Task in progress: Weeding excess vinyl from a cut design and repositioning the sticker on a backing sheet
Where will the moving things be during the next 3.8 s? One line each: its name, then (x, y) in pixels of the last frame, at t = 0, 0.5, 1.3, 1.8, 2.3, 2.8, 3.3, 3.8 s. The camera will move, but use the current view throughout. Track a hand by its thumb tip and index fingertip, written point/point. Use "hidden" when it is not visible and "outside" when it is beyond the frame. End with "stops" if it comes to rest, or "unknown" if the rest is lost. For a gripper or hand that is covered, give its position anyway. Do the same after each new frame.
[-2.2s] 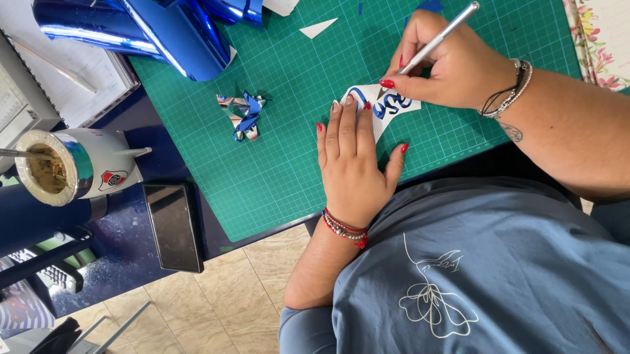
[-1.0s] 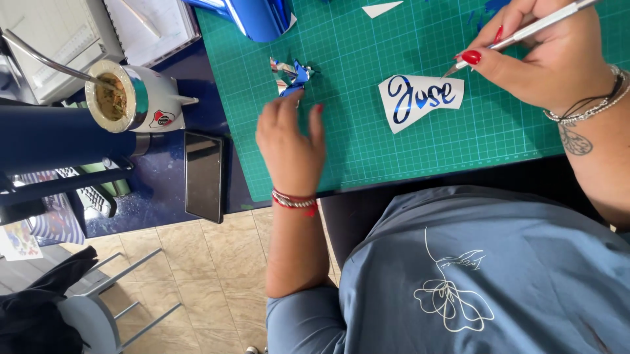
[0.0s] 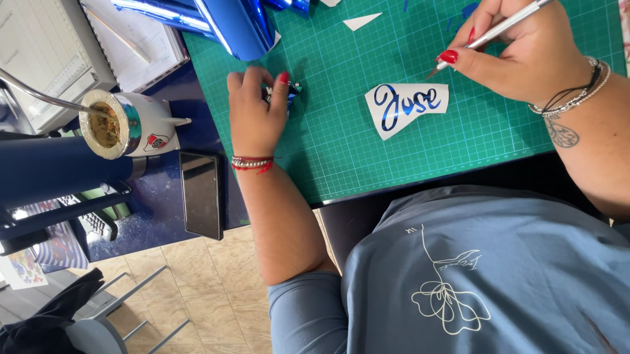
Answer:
silver craft knife: (489, 36) (492, 35) (501, 27) (511, 26) (527, 15) (529, 13) (529, 10) (529, 30)
white sticker with blue "Jose" lettering: (406, 106) (406, 106) (406, 106) (406, 106) (406, 106) (408, 105) (398, 88) (393, 83)
crumpled blue and silver vinyl scrap: (288, 92) (287, 97) (276, 75) hidden hidden hidden hidden hidden
left hand: (284, 78)/(272, 85) (279, 96)/(268, 101) (257, 75)/(243, 78) outside outside (375, 96)/(335, 130) (372, 91)/(371, 89) (360, 89)/(360, 82)
right hand: (445, 53)/(472, 50) (448, 51)/(474, 42) (448, 48)/(477, 34) (454, 54)/(481, 38) (461, 41)/(494, 25) (460, 33)/(490, 22) (464, 21)/(489, 13) (460, 19)/(457, 4)

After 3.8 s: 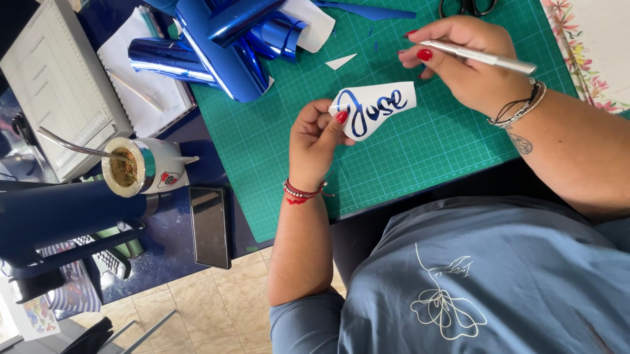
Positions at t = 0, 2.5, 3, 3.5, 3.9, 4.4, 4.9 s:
silver craft knife: (472, 55) hidden outside (442, 113) (451, 108) (502, 85) (473, 96)
blue cut vinyl piece on white backing: (241, 18) (241, 18) (243, 5) (386, 124) (392, 117) stops
left hand: (343, 116)/(343, 110) (317, 101)/(322, 108) (290, 109)/(302, 115) (332, 136)/(338, 139) (435, 172)/(407, 131) (445, 165)/(409, 123) (448, 163)/(416, 118)

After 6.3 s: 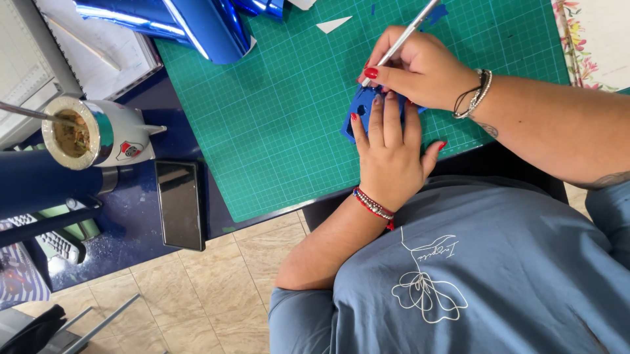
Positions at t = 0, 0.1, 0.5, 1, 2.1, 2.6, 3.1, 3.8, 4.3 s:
silver craft knife: (402, 41) (399, 43) (419, 82) (393, 117) (431, 141) (424, 71) (444, 62) (485, 41) hidden
blue cut vinyl piece on white backing: (374, 106) (374, 107) (368, 113) (364, 92) (366, 99) (367, 95) (379, 89) (399, 79) (422, 27)
small blue vinyl offcut: hidden hidden hidden hidden (359, 129) (363, 130) (216, 119) (228, 110) (228, 110)
left hand: (444, 141)/(411, 102) (436, 145)/(402, 109) (379, 158)/(368, 131) (383, 158)/(368, 130) (380, 158)/(366, 133) (381, 162)/(368, 139) (276, 141)/(239, 124) (372, 108)/(383, 97) (368, 57)/(359, 36)
right hand: (369, 74)/(374, 67) (367, 78)/(373, 68) (367, 86)/(385, 81) (357, 119)/(373, 119) (396, 132)/(417, 136) (379, 90)/(391, 84) (395, 77)/(409, 73) (453, 54)/(463, 51) (433, 8)/outside

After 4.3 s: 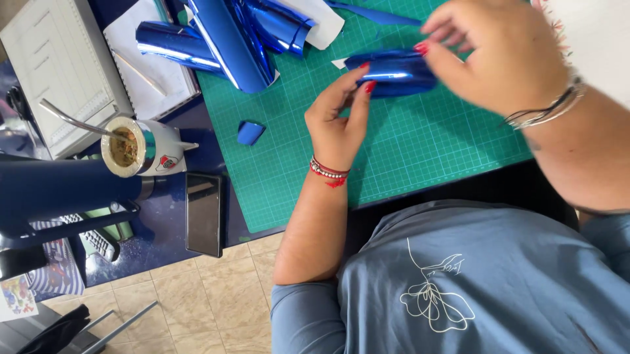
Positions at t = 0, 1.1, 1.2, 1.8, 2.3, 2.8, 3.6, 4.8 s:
blue cut vinyl piece on white backing: (392, 74) (362, 57) (363, 59) (363, 64) (373, 64) (377, 68) stops
left hand: (370, 89)/(362, 72) (364, 101)/(346, 70) (364, 102)/(346, 71) (363, 95)/(354, 73) (383, 100)/(377, 70) (380, 99)/(384, 76) stops
right hand: (427, 49)/(432, 33) (371, 103)/(372, 70) (372, 106)/(372, 70) (372, 108)/(374, 71) (384, 82)/(386, 65) (392, 75)/(384, 69) stops

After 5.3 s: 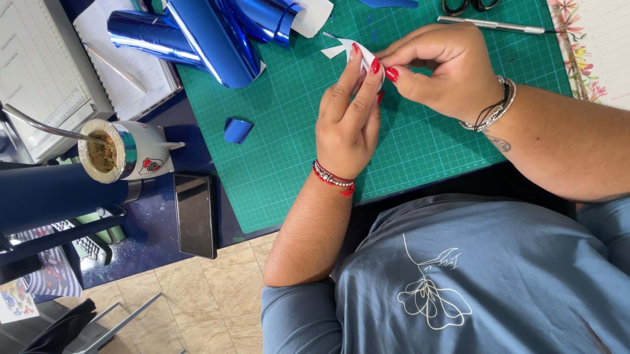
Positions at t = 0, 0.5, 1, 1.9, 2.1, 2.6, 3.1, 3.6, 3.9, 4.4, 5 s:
blue cut vinyl piece on white backing: (368, 62) (365, 65) (361, 74) (363, 72) (360, 70) (357, 71) (356, 71) (355, 72) (356, 71) (365, 66) (355, 66)
left hand: (372, 95)/(378, 75) (378, 99)/(376, 73) (381, 97)/(364, 73) (341, 85)/(344, 86) (336, 83)/(339, 84) (331, 80)/(334, 79) (331, 79)/(334, 78) (332, 78)/(336, 77) (333, 79)/(334, 68) (362, 88)/(355, 49) (362, 87)/(338, 50)
right hand: (384, 68)/(378, 66) (384, 64)/(384, 69) (380, 67)/(381, 73) (375, 64)/(374, 63) (375, 63)/(374, 61) (380, 64)/(376, 63) (379, 66)/(376, 63) (382, 66)/(378, 64) (383, 67)/(378, 64) (388, 53)/(383, 55) (370, 106)/(378, 81)

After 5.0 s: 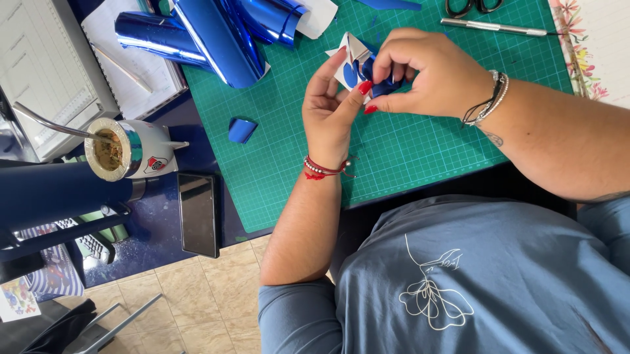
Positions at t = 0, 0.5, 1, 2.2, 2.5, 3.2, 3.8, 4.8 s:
blue cut vinyl piece on white backing: (358, 69) (367, 60) (357, 63) (355, 53) (349, 50) (353, 49) (351, 54) (347, 50)
left hand: (365, 90)/(342, 54) (375, 98)/(329, 43) (343, 78)/(355, 63) (353, 86)/(343, 54) (360, 84)/(344, 53) (348, 83)/(348, 75) (378, 93)/(339, 71) (354, 85)/(336, 72)
right hand: (373, 108)/(381, 84) (377, 83)/(382, 80) (377, 81)/(383, 72) (396, 57)/(404, 51) (395, 45)/(402, 42) (399, 18)/(403, 40) (406, 10)/(404, 15) (403, 62)/(388, 11)

